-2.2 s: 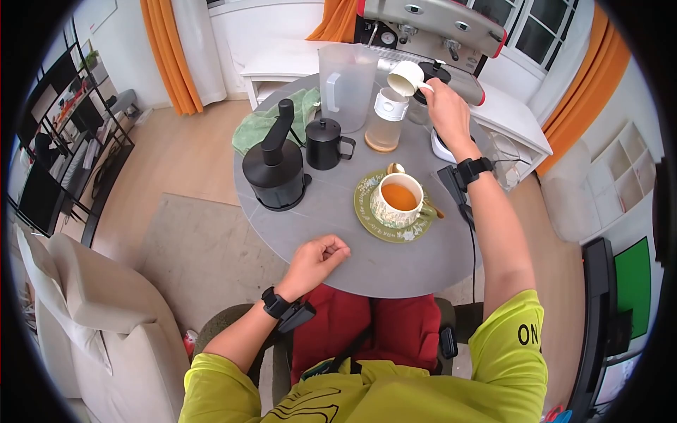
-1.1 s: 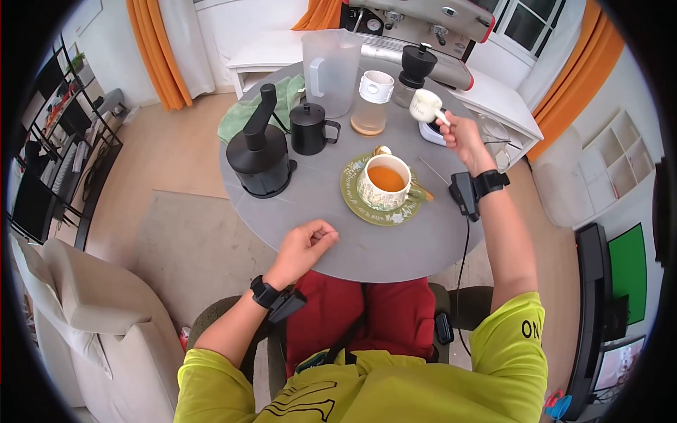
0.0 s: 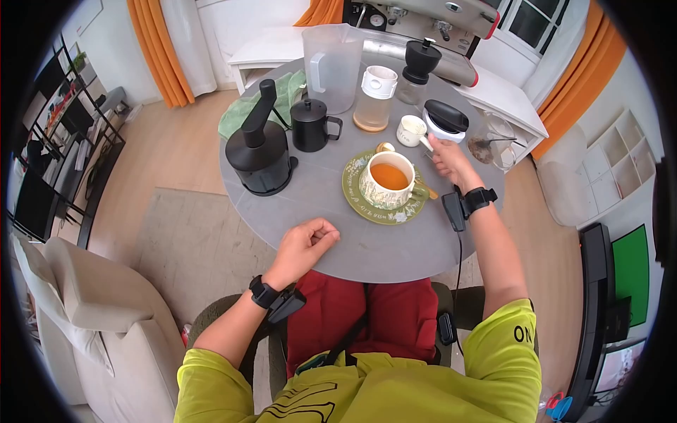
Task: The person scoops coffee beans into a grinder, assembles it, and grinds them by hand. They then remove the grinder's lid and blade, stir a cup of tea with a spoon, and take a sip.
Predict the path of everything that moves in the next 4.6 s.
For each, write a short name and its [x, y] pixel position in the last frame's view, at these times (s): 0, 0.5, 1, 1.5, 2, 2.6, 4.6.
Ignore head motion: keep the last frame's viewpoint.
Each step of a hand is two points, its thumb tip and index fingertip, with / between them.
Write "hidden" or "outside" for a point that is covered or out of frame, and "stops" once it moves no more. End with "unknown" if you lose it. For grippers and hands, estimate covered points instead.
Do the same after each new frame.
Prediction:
white cylindrical tea filter: [379, 81] [379, 81] [378, 82] [380, 72] [417, 87] [419, 114] [416, 117]
right hand: [428, 136]/[428, 149] [386, 83]/[403, 61] [371, 86]/[385, 58] [371, 76]/[391, 43] [411, 89]/[432, 63] [409, 119]/[430, 92] [468, 130]/[458, 141]

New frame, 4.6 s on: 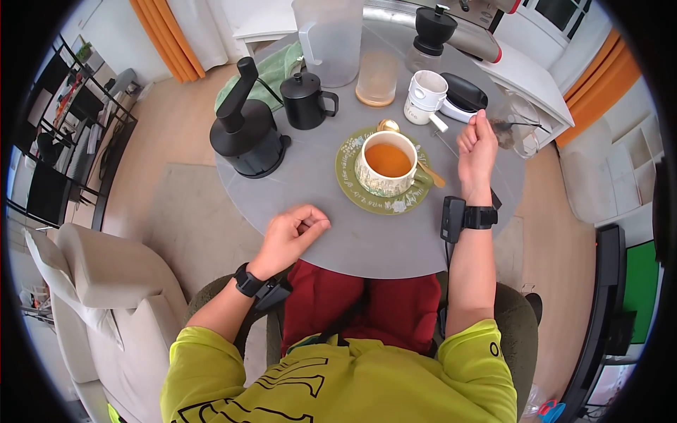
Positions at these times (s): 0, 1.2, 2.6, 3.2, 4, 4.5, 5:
right hand: [484, 111]/[473, 123] [448, 72]/[439, 84] [371, 75]/[374, 26] [371, 69]/[381, 25] [373, 73]/[380, 30] [371, 78]/[377, 36] [370, 64]/[382, 25]

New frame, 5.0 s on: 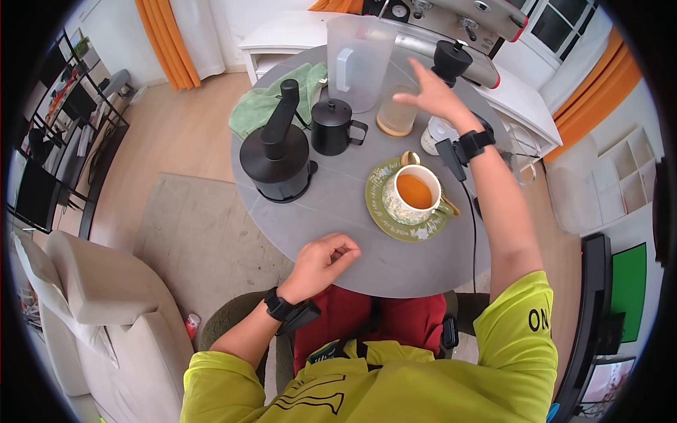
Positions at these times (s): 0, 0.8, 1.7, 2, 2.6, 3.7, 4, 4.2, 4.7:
small white cup with a stick handle: [431, 142] [431, 142] [431, 142] [431, 142] [431, 142] [438, 139] [455, 113] [455, 86] [439, 58]
white cylindrical tea filter: [441, 128] [450, 124] [417, 74] [409, 85] stops
right hand: [396, 96]/[409, 57] [437, 133]/[459, 105] [407, 76]/[431, 51] [400, 89]/[420, 62] [465, 112]/[471, 105] [466, 145]/[452, 156] [474, 128]/[460, 134] [473, 101]/[461, 109] [452, 78]/[454, 84]

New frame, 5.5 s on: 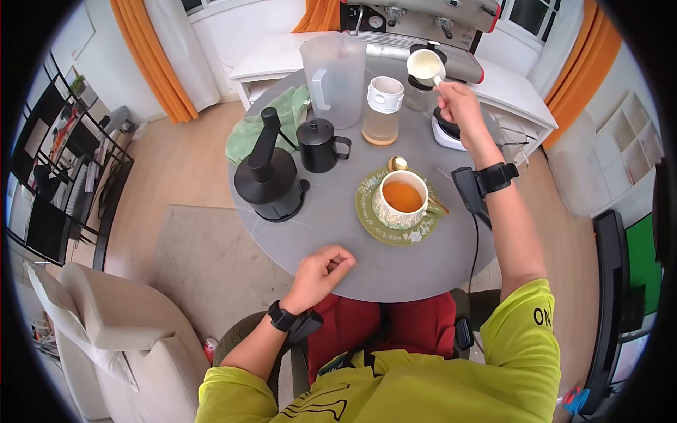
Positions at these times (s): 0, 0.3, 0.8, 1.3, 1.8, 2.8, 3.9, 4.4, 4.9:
small white cup with a stick handle: [425, 67] [434, 119] [423, 135] stops
gold spoon: [429, 195] [429, 195] [429, 195] [429, 195] [429, 195] [429, 195] [428, 194] [413, 197] [404, 197]
left hand: [350, 262]/[350, 262] [350, 263]/[350, 262] [350, 262]/[349, 262] [350, 264]/[350, 262] [351, 261]/[351, 262] [349, 256]/[351, 259] [326, 242]/[333, 250] [352, 292]/[354, 269] [330, 254]/[334, 245]
right hand: [439, 86]/[434, 93] [450, 127]/[441, 138] [440, 144]/[432, 154] [455, 152]/[449, 157] [455, 210]/[448, 207] [442, 209]/[437, 214] [470, 191]/[462, 185] [438, 195]/[434, 190] [429, 196]/[424, 192]

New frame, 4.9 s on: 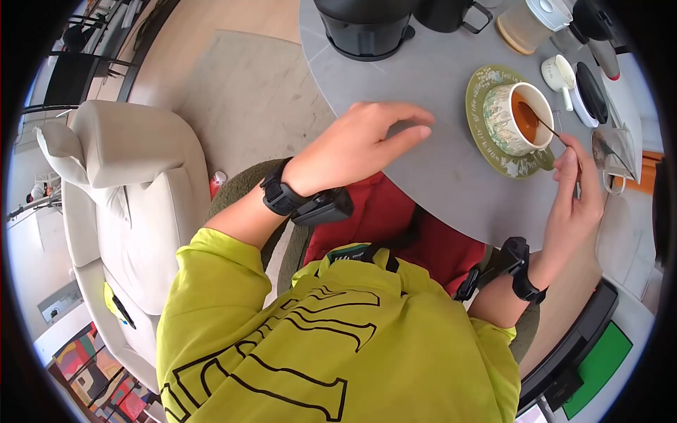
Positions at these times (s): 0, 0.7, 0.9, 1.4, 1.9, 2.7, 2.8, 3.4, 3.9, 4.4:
gold spoon: [546, 126] [558, 127] [551, 143] [561, 130] [547, 126] [549, 136] [557, 133] [553, 137] [559, 149] [550, 132]
right hand: [570, 150]/[564, 138] [580, 148]/[576, 141] [578, 157]/[573, 149] [577, 155]/[575, 147] [554, 156]/[555, 144] [550, 165]/[557, 153] [555, 164]/[564, 154] [550, 168]/[558, 158] [563, 183]/[565, 173] [565, 169]/[559, 155]

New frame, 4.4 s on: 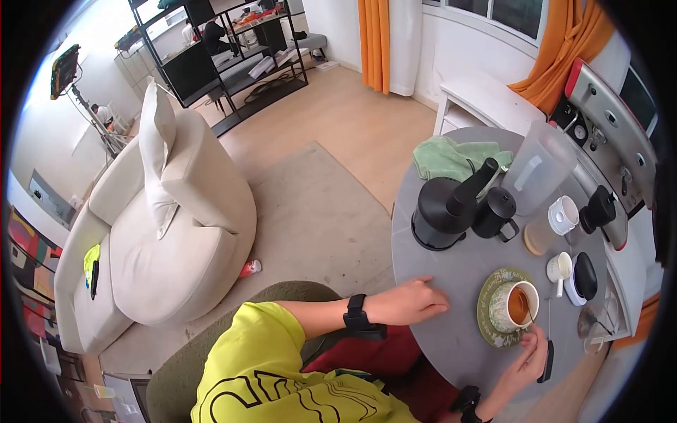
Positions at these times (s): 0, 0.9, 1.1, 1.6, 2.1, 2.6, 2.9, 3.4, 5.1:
gold spoon: [529, 313] [530, 317] [520, 324] [531, 319] [525, 311] [521, 316] [531, 318] [531, 313] [522, 320]

